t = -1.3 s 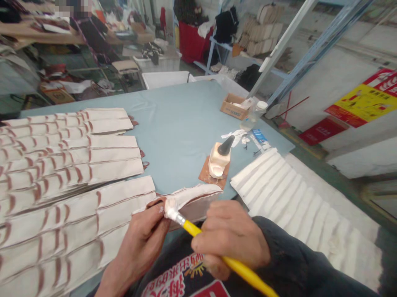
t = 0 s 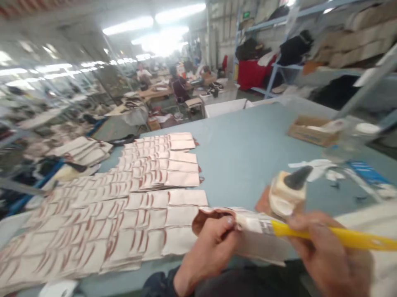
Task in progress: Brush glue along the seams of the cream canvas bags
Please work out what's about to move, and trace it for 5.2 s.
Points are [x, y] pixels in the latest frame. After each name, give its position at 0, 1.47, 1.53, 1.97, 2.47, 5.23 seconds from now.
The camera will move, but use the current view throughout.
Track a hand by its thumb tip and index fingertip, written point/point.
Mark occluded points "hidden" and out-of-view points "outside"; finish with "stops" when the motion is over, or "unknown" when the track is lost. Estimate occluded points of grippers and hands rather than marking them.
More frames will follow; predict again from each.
yellow-handled glue brush: [313, 233] hidden hidden [273, 199] [259, 184] hidden
cream canvas bag with brown trim: [239, 235] [249, 228] [249, 226] [251, 216] [244, 209] [253, 225]
left hand: [236, 228]/[247, 239] [240, 216]/[240, 214] [240, 217]/[239, 214] [237, 207]/[238, 207] [235, 201]/[234, 200] [243, 225]/[246, 236]

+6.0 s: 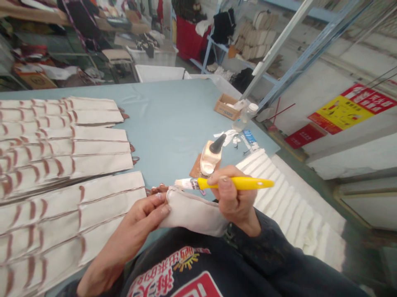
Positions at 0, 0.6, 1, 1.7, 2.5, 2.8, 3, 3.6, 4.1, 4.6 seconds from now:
yellow-handled glue brush: [223, 183] hidden hidden [226, 209] [216, 194] [213, 189] [223, 196] [202, 170] [204, 203] [238, 200]
cream canvas bag with brown trim: [191, 211] [192, 216] [193, 222] [191, 215] [185, 207] [191, 211] [192, 212] [180, 199] [174, 208] [170, 205]
left hand: [174, 207]/[182, 202] [173, 211]/[178, 207] [176, 219]/[179, 210] [178, 217]/[186, 221] [174, 212]/[180, 222] [181, 213]/[180, 216] [182, 213]/[182, 211] [170, 198]/[167, 188] [163, 203]/[160, 195] unknown

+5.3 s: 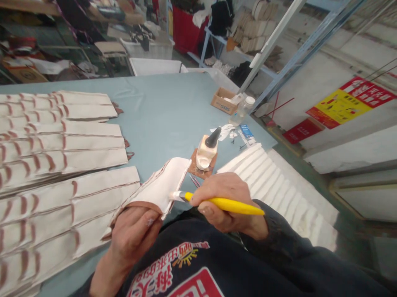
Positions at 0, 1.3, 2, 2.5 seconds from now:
yellow-handled glue brush: [216, 204] [207, 185] [189, 184] [160, 195]
cream canvas bag with brown trim: [155, 194] [161, 204] [143, 185] [124, 191]
left hand: [155, 211]/[160, 222] [152, 206]/[153, 215] [134, 188]/[137, 193] [98, 212]/[112, 202]
right hand: [198, 209]/[191, 212] [199, 185]/[194, 182] [177, 186]/[179, 184] [153, 203]/[153, 200]

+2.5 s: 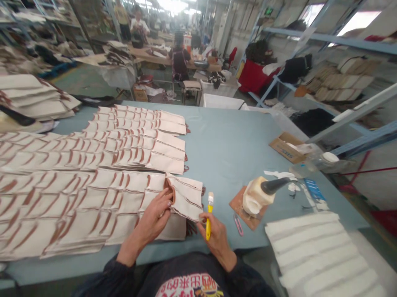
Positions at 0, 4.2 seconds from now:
cream canvas bag with brown trim: [184, 198] [183, 187]
black conical glue pot cap: [273, 186] [257, 200]
left hand: [166, 208]/[177, 204] [193, 223]/[192, 221]
right hand: [201, 222]/[201, 219] [259, 194]/[261, 199]

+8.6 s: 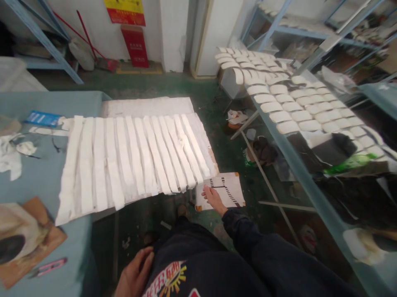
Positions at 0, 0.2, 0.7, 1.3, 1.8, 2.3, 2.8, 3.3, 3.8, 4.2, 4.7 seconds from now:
left hand: [154, 255]/[156, 252] [158, 231]/[158, 230] [162, 215]/[164, 213] [165, 221]/[167, 221] [169, 223]/[170, 222] [167, 222]/[168, 221] [165, 219]/[166, 218] [165, 210]/[168, 208] [193, 162]/[198, 167] [197, 163]/[199, 165] [198, 163]/[199, 168]
right hand: [205, 186]/[203, 191] [209, 185]/[204, 189] [201, 177]/[202, 176] [200, 178]/[198, 181] [198, 179]/[197, 181] [200, 170]/[199, 173] [200, 150]/[200, 158] [199, 139]/[199, 147] [197, 161]/[198, 171] [202, 161]/[204, 172] [187, 145]/[189, 144]

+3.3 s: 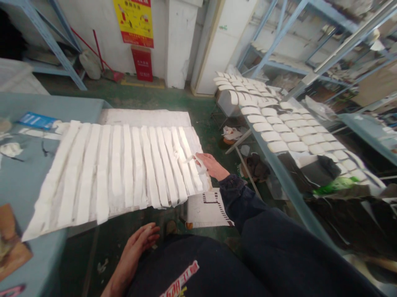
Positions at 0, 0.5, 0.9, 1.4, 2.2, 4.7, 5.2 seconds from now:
white fabric strip: [187, 161] [184, 163] [184, 167] [182, 165] [185, 164] hidden [173, 118]
left hand: [152, 226]/[155, 224] [186, 175]/[191, 181] [190, 176]/[193, 178] [191, 176]/[192, 182] [196, 180]/[197, 188] [144, 227]/[151, 229] [138, 233]/[145, 231]
right hand: [194, 152]/[194, 160] [190, 174]/[191, 185] [195, 174]/[197, 186] [182, 157]/[184, 156] [181, 157]/[181, 160] unknown

